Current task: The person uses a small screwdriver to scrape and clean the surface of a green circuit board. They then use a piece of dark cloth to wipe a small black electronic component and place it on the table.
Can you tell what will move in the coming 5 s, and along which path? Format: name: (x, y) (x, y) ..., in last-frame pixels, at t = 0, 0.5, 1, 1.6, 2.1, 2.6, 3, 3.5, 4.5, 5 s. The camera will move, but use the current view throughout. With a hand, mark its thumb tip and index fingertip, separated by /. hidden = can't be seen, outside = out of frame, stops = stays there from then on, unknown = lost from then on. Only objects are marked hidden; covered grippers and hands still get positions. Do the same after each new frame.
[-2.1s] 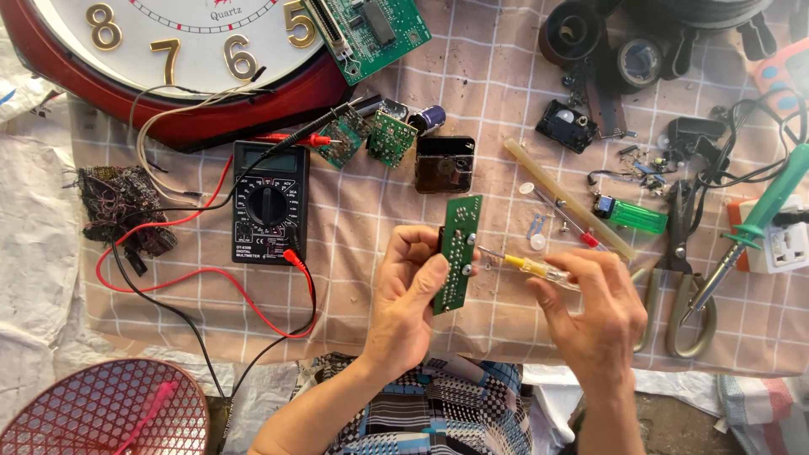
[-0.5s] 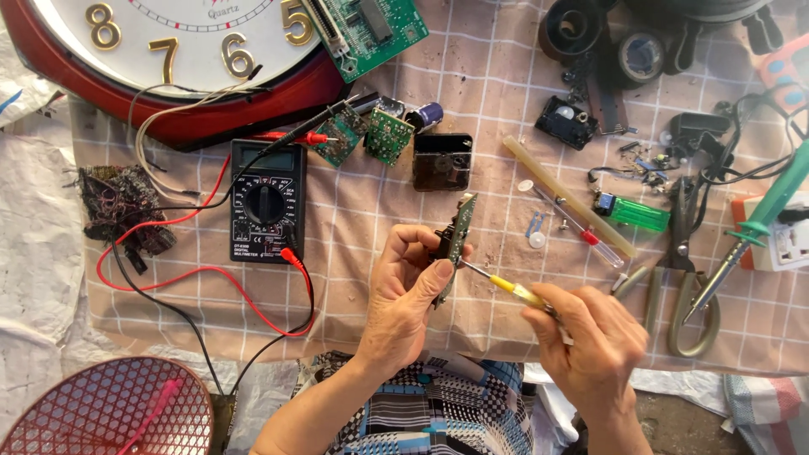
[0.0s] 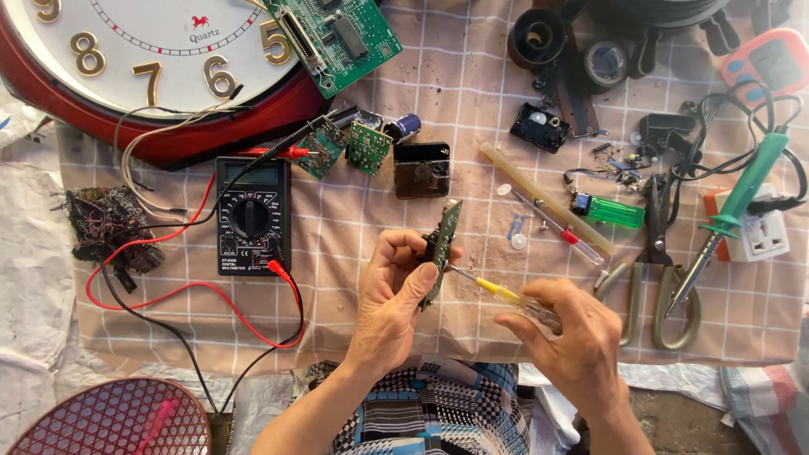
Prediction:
long narrow green circuit board: (441, 253) (441, 253) (438, 256) (437, 261) (446, 263) (473, 254) (439, 249) (377, 251) (469, 273) (516, 261)
small yellow screwdriver: (503, 293) (510, 290) (503, 289) (503, 295) (505, 300) (546, 305) (515, 285) (495, 285) stops
left hand: (433, 266)/(424, 252) (435, 266)/(426, 252) (427, 272)/(417, 255) (428, 272)/(417, 256) (436, 276)/(425, 259) (465, 265)/(450, 244) (428, 252)/(427, 218) (363, 255)/(369, 223) (460, 285)/(461, 243) (22, 237)/outside
right hand: (498, 321)/(527, 292) (510, 296)/(533, 288) (511, 303)/(524, 293) (512, 316)/(530, 306) (504, 323)/(521, 300) (549, 323)/(563, 311) (523, 298)/(533, 287) (539, 264)/(549, 256) (478, 284)/(481, 272) (520, 272)/(526, 265)

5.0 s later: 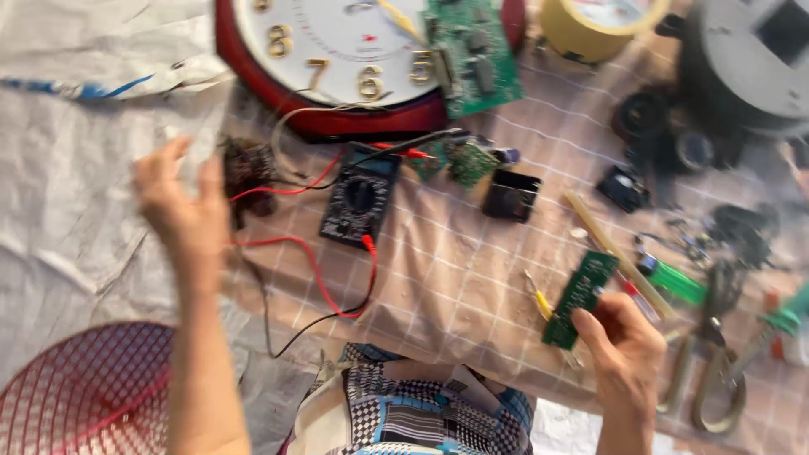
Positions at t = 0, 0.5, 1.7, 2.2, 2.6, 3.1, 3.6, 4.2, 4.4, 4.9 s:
long narrow green circuit board: (579, 300) (561, 273) (575, 245) stops
dark frayed cloth: (250, 176) (246, 172) (574, 344) (610, 353) (635, 359) (664, 366) (603, 356) (621, 303) (547, 268) (518, 261)
small glossy black casing: (512, 196) (512, 196) (512, 196) (512, 196) (512, 196) (528, 254) (560, 329) (544, 246) (534, 236) (525, 222)
left hand: (211, 157)/(191, 141) (229, 173)/(218, 168) (600, 355)/(604, 288) (571, 337)/(572, 324) (506, 234)/(529, 172) (519, 280)/(548, 215) (563, 374)/(564, 279) (528, 215)/(566, 211) (524, 213)/(558, 209) (504, 194)/(554, 203)
right hand: (578, 312)/(585, 307) (564, 282)/(571, 286) (553, 347)/(573, 322) (611, 358)/(609, 344) (647, 361)/(653, 343) (658, 360)/(659, 343) (577, 344)/(581, 324) (610, 282)/(632, 285) (543, 251)/(554, 242) (526, 254)/(529, 231)

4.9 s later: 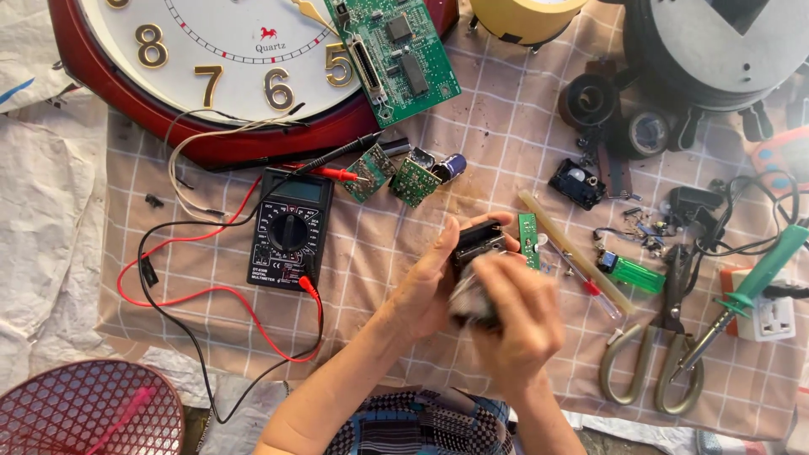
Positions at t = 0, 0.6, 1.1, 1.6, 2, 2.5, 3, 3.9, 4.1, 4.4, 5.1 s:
dark frayed cloth: (474, 297) (488, 286) (448, 311) (449, 335) (520, 319) (467, 380) (585, 306) (561, 327) (570, 343) (572, 337) (612, 365)
small glossy black casing: (478, 246) (477, 251) (475, 251) (485, 270) (513, 285) (491, 304) (461, 298) (486, 357) (498, 357) (501, 362) (495, 356)
left hand: (451, 222)/(508, 222) (455, 222)/(507, 222) (449, 225)/(505, 225) (452, 231)/(512, 235) (476, 246)/(550, 238) (445, 267)/(517, 248) (424, 262)/(493, 237) (466, 310)/(540, 286) (480, 308)/(546, 291) (486, 324)/(550, 298) (471, 299)/(546, 286)
right hand: (482, 291)/(483, 264) (492, 282)/(497, 250) (453, 298)/(457, 272) (464, 319)/(458, 296) (529, 309)/(544, 282) (494, 363)/(476, 335) (554, 291)/(573, 269) (514, 345)/(564, 296) (524, 386)/(567, 298) (520, 361)/(564, 299) (599, 374)/(612, 341)

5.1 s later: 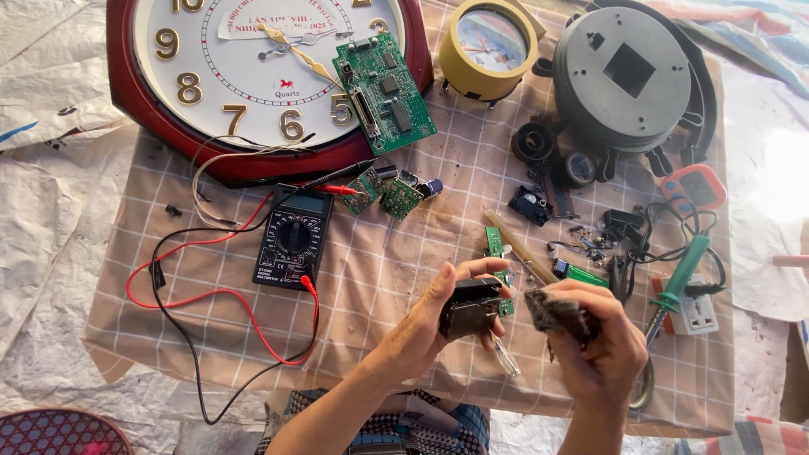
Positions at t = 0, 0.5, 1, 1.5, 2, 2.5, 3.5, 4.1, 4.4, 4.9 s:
dark frayed cloth: (560, 316) (509, 315) (487, 312) (489, 313) (496, 306) (486, 312) (485, 301) (480, 306) (479, 309) (523, 325)
left hand: (450, 266)/(508, 266) (454, 278)/(493, 283) (452, 275)/(494, 291) (453, 278)/(493, 290) (451, 274)/(492, 292) (453, 273)/(494, 287) (442, 274)/(487, 288) (449, 277)/(492, 292) (449, 275)/(493, 291) (437, 263)/(497, 278)
right hand: (551, 322)/(559, 299) (493, 318)/(503, 287) (492, 310)/(488, 295) (487, 308)/(489, 294) (495, 300)/(501, 288) (484, 308)/(487, 292) (487, 301)/(493, 281) (490, 304)/(488, 287) (486, 307)/(485, 289) (519, 328)/(523, 304)

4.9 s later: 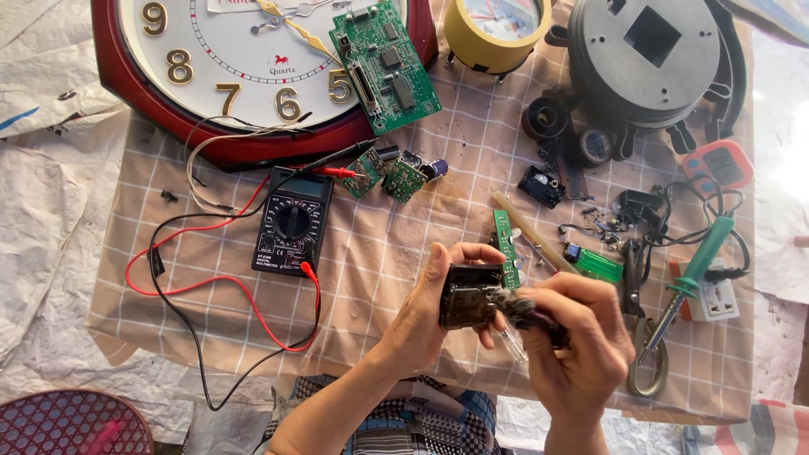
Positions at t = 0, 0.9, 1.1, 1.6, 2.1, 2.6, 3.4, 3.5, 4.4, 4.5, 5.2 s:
dark frayed cloth: (528, 313) (452, 334) (519, 325) (494, 308) (499, 324) (542, 285) (548, 316) (528, 304) (521, 323) (526, 308) (523, 328)
small glossy black casing: (470, 297) (466, 289) (466, 300) (471, 309) (476, 309) (473, 306) (466, 299) (469, 303) (472, 268) (480, 270) (484, 264)
left hand: (438, 249)/(503, 263) (427, 249)/(493, 267) (439, 256)/(504, 267) (456, 271)/(509, 275) (462, 295)/(513, 261) (444, 276)/(505, 262) (469, 262)/(486, 271) (471, 264)/(485, 273) (440, 243)/(478, 222) (449, 251)/(485, 224) (479, 280)/(466, 227)
right hand: (524, 318)/(530, 292) (463, 337)/(457, 319) (518, 338)/(532, 308) (501, 304)/(503, 298) (519, 340)/(509, 316) (528, 277)/(543, 265) (537, 315)/(558, 295) (519, 312)/(533, 295) (510, 324)/(525, 309) (514, 311)/(535, 301) (510, 325)/(527, 312)

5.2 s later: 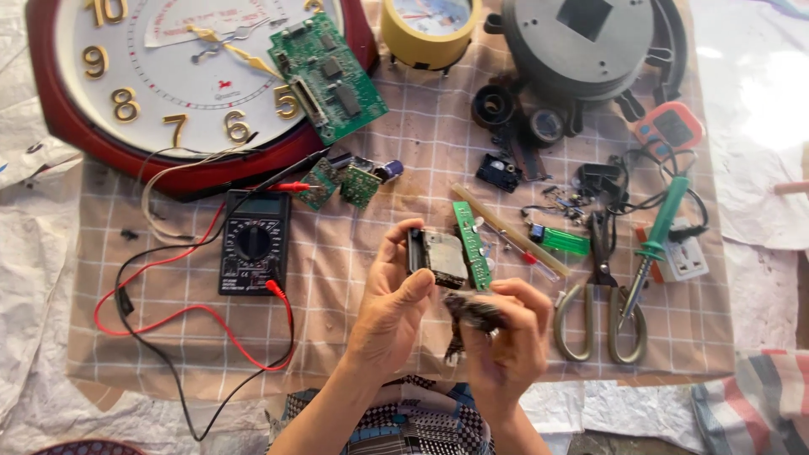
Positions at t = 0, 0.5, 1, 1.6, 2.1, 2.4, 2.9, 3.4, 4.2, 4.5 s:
long narrow green circuit board: (471, 245) (471, 245) (471, 245) (471, 245) (471, 245) (471, 245) (471, 245) (471, 245) (504, 219) (455, 190)
dark frayed cloth: (470, 315) (495, 292) (492, 310) (564, 287) stops
small glossy black casing: (437, 257) (440, 274) (393, 253) (463, 300) (516, 285) (573, 297) (553, 292) (558, 296) (574, 297) (571, 295)
black multimeter with test leads: (254, 243) (254, 243) (254, 243) (254, 243) (254, 243) (254, 243) (249, 252) (239, 253) stops
small circuit board with blue capacitor: (360, 185) (360, 185) (360, 185) (360, 185) (360, 185) (368, 181) (354, 181) (313, 185) stops
left hand: (431, 274)/(418, 224) (438, 272)/(432, 230) (383, 252)/(374, 221) (479, 299)/(458, 222) (430, 247)/(420, 205) (381, 195)/(366, 154) (352, 185)/(356, 169) (426, 235)/(416, 203) (500, 218)/(496, 168) (449, 191)/(449, 137)
right hand: (468, 313)/(484, 298) (495, 295)/(504, 282) (485, 311)/(496, 296) (479, 353)/(516, 260) (513, 310)/(534, 261) (571, 328)/(594, 295) (543, 319)/(571, 293) (559, 327)/(579, 295) (580, 330)/(590, 297) (576, 328)/(588, 295)

